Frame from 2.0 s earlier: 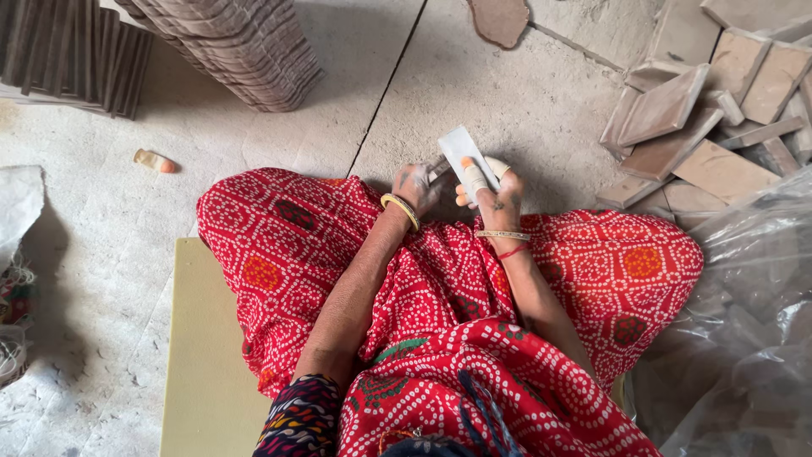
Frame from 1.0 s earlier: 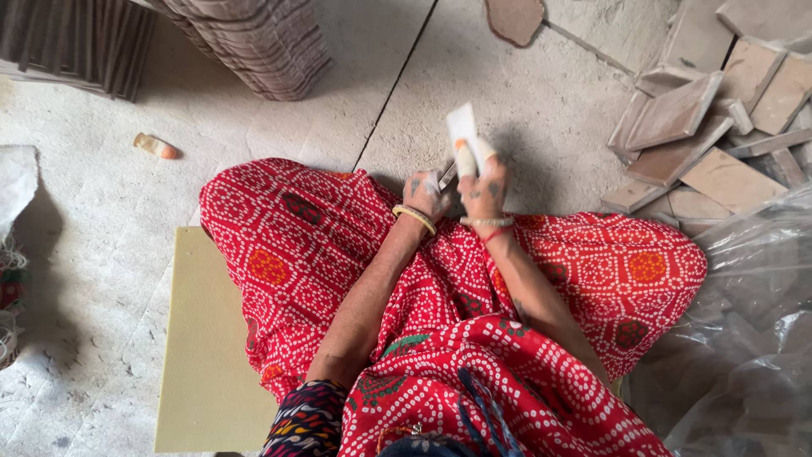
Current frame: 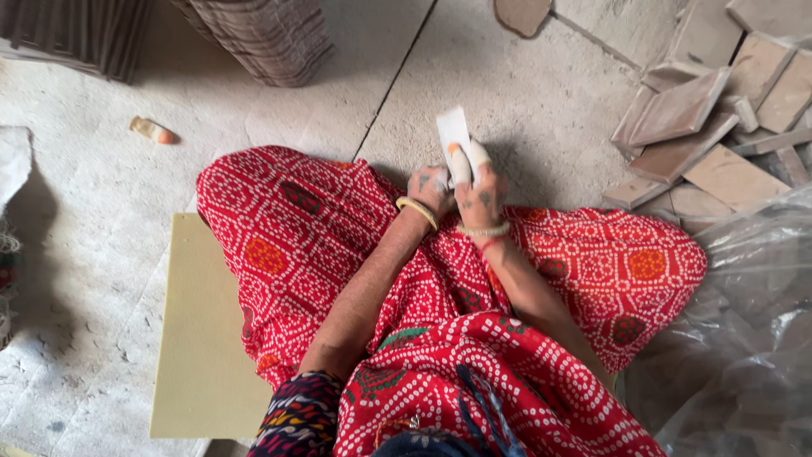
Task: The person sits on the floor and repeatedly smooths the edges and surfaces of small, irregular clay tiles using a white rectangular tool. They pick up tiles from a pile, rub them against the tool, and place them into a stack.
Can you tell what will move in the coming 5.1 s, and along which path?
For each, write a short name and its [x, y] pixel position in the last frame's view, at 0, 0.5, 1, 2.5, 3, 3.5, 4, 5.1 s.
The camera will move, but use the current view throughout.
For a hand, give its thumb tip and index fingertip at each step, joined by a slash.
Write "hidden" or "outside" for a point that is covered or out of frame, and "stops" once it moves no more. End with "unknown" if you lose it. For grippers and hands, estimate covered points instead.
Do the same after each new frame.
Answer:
white rectangular smoothing tool: [455, 138] [480, 112] [464, 126] [461, 130] [488, 134] [460, 144] stops
small irregular clay tile: [448, 179] [452, 161] [451, 164] [444, 175] [452, 159] [447, 180] [456, 188] [447, 178]
left hand: [459, 182]/[457, 176] [452, 177]/[457, 148] [449, 182]/[452, 165] [444, 183]/[453, 172] [450, 180]/[459, 154] [454, 199]/[452, 184] [457, 198]/[454, 168] [453, 197]/[456, 160]
right hand: [461, 159]/[471, 139] [480, 145]/[480, 121] [468, 143]/[469, 127] [467, 156]/[479, 146] [487, 142]/[485, 138] [462, 151]/[468, 143] [474, 153]/[483, 134] [466, 155]/[466, 146]

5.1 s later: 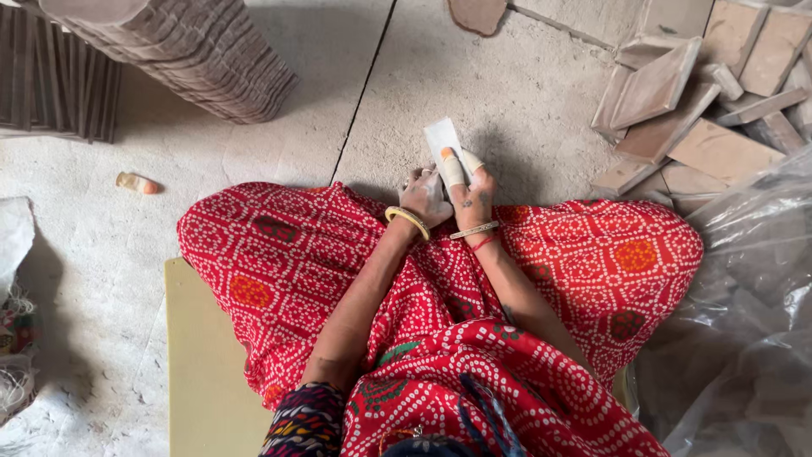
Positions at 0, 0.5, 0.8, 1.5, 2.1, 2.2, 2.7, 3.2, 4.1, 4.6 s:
white rectangular smoothing tool: [448, 150] [452, 139] [451, 134] [457, 145] [456, 153] [456, 150] [453, 135] [458, 143] [455, 148] [451, 126]
small irregular clay tile: [438, 183] [436, 185] [433, 176] [425, 162] [420, 157] [419, 157] [423, 160] [422, 160] [424, 162] [431, 160]
left hand: [447, 201]/[445, 164] [426, 215]/[437, 164] [427, 206]/[441, 159] [412, 181]/[421, 159] [412, 176]/[407, 138] [410, 178]/[406, 150] [417, 182]/[414, 141] [411, 181]/[410, 149] [418, 179]/[413, 148] [419, 173]/[431, 148]
right hand: [450, 159]/[450, 150] [458, 158]/[455, 139] [454, 142]/[457, 131] [457, 165]/[461, 149] [456, 180]/[454, 155] [458, 166]/[457, 155] [449, 146]/[449, 146] [459, 152]/[454, 153] [461, 177]/[457, 157] [450, 143]/[451, 142]

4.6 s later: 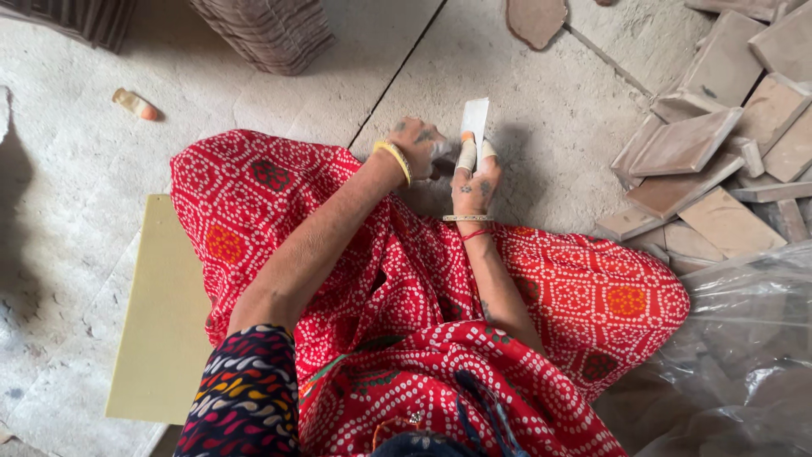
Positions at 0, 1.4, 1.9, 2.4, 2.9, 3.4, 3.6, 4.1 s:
white rectangular smoothing tool: [473, 129] [482, 146] [477, 148] [478, 136] [479, 132] [476, 141] [467, 138] [455, 123]
left hand: [428, 167]/[446, 146] [429, 177]/[422, 143] [428, 177]/[421, 149] [430, 180]/[431, 145] [429, 177]/[433, 140] [435, 174]/[438, 137] [435, 163]/[445, 120] [439, 181]/[442, 138]
right hand: [468, 146]/[469, 145] [470, 173]/[484, 156] [472, 160]/[473, 152] [472, 156]/[474, 146] [477, 143]/[480, 141] [473, 149]/[467, 150] [463, 153]/[455, 154] [454, 136]/[456, 140]

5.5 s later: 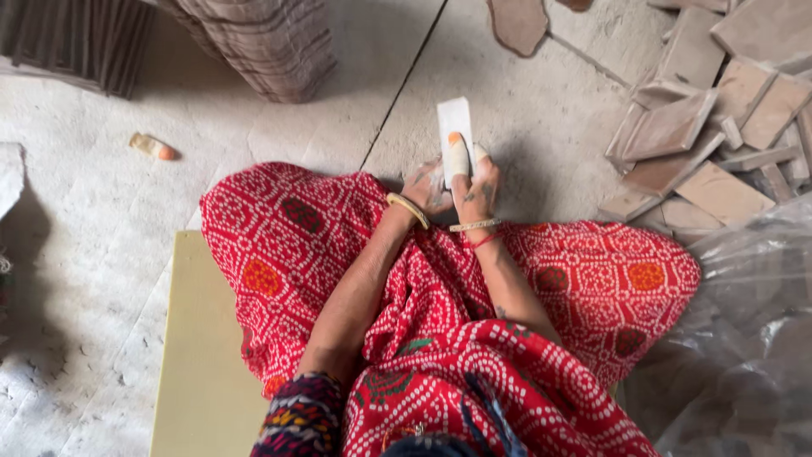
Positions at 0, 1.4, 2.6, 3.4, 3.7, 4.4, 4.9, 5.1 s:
white rectangular smoothing tool: [455, 135] [449, 137] [458, 142] [454, 151] [457, 145] [489, 150] [461, 137] [452, 145]
small irregular clay tile: [440, 179] [434, 184] [441, 187] [437, 185] [440, 194] [446, 184] [446, 191] [442, 200]
left hand: [461, 192]/[461, 165] [429, 209]/[438, 184] [441, 202]/[449, 187] [440, 200]/[447, 197] [434, 209]/[449, 185] [450, 199]/[459, 166] [434, 209]/[437, 180] [453, 212]/[438, 196]
right hand: [465, 163]/[476, 146] [456, 169]/[458, 156] [456, 179]/[463, 158] [466, 171]/[469, 153] [464, 169]/[470, 151] [492, 161]/[485, 155] [463, 155]/[461, 152] [467, 167]/[464, 146]

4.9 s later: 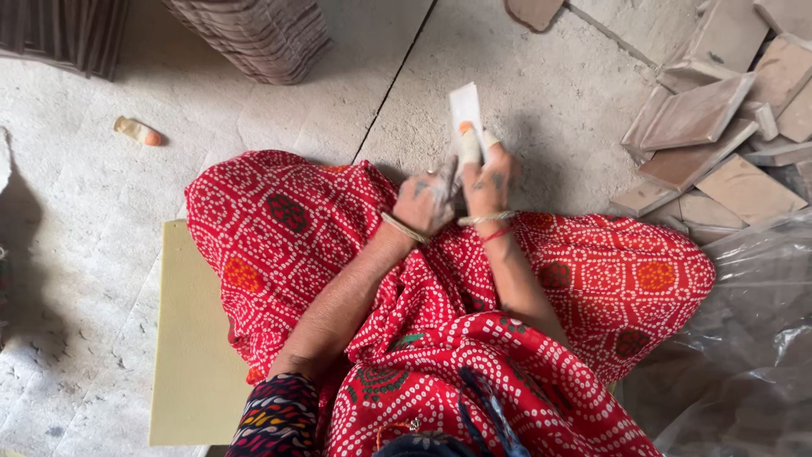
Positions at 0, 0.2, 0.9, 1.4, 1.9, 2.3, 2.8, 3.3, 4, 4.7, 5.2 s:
white rectangular smoothing tool: [467, 119] [456, 129] [463, 119] [484, 112] [451, 137] [453, 136] [454, 136] [485, 109] [473, 145] [481, 136] [497, 145]
small irregular clay tile: [450, 175] [447, 185] [443, 168] [447, 158] [446, 165] [448, 174] [442, 175] [462, 167] [447, 162] [452, 161] [444, 152]
left hand: [437, 194]/[442, 163] [458, 197]/[442, 180] [430, 192]/[434, 163] [435, 186]/[444, 145] [458, 189]/[453, 155] [445, 203]/[452, 151] [437, 199]/[451, 148] [452, 193]/[463, 143] [437, 184]/[442, 160] [433, 184]/[450, 143] [426, 181]/[448, 145]
right hand: [468, 139]/[467, 136] [471, 153]/[469, 131] [464, 137]/[458, 141] [485, 135]/[478, 127] [455, 158]/[454, 156] [462, 148]/[467, 136] [465, 147]/[460, 142] [484, 136]/[485, 117] [490, 180]/[489, 168] [491, 172]/[491, 166] [505, 167]/[496, 145]

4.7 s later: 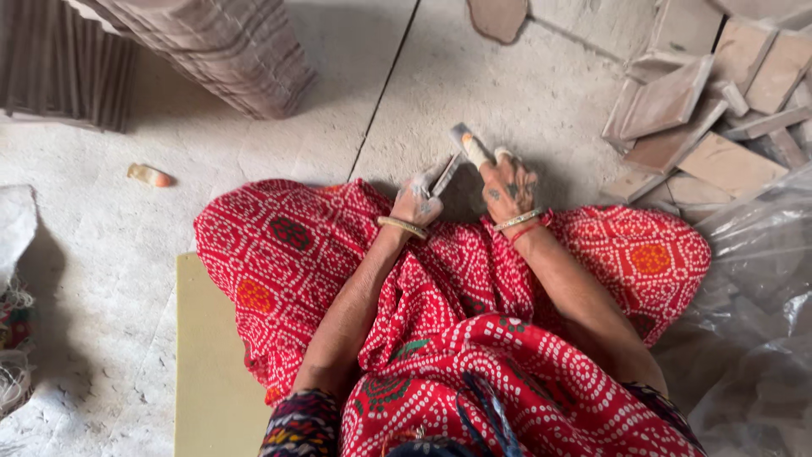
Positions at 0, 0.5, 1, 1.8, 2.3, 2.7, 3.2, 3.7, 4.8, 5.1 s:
white rectangular smoothing tool: [471, 147] [485, 153] [454, 166] [451, 143] [465, 147] [452, 152] [473, 130] [492, 125] [446, 157] [437, 168]
small irregular clay tile: [445, 174] [436, 167] [437, 180] [437, 181] [434, 176] [431, 181] [450, 175] [484, 150] [435, 173] [440, 189]
left hand: [430, 198]/[441, 157] [422, 196]/[440, 159] [424, 202]/[440, 170] [426, 201]/[446, 171] [417, 204]/[438, 164] [423, 201]/[443, 172] [441, 196]/[450, 159] [488, 176]/[483, 142] [455, 199]/[459, 163] [450, 206]/[455, 179]
right hand: [484, 180]/[483, 175] [495, 173]/[484, 154] [454, 175]/[460, 159] [440, 154]/[448, 138] [461, 151]/[474, 129] [439, 154]/[457, 132] [462, 134]/[474, 124] [479, 124]/[486, 115] [455, 150]/[453, 144] [453, 169]/[454, 153]

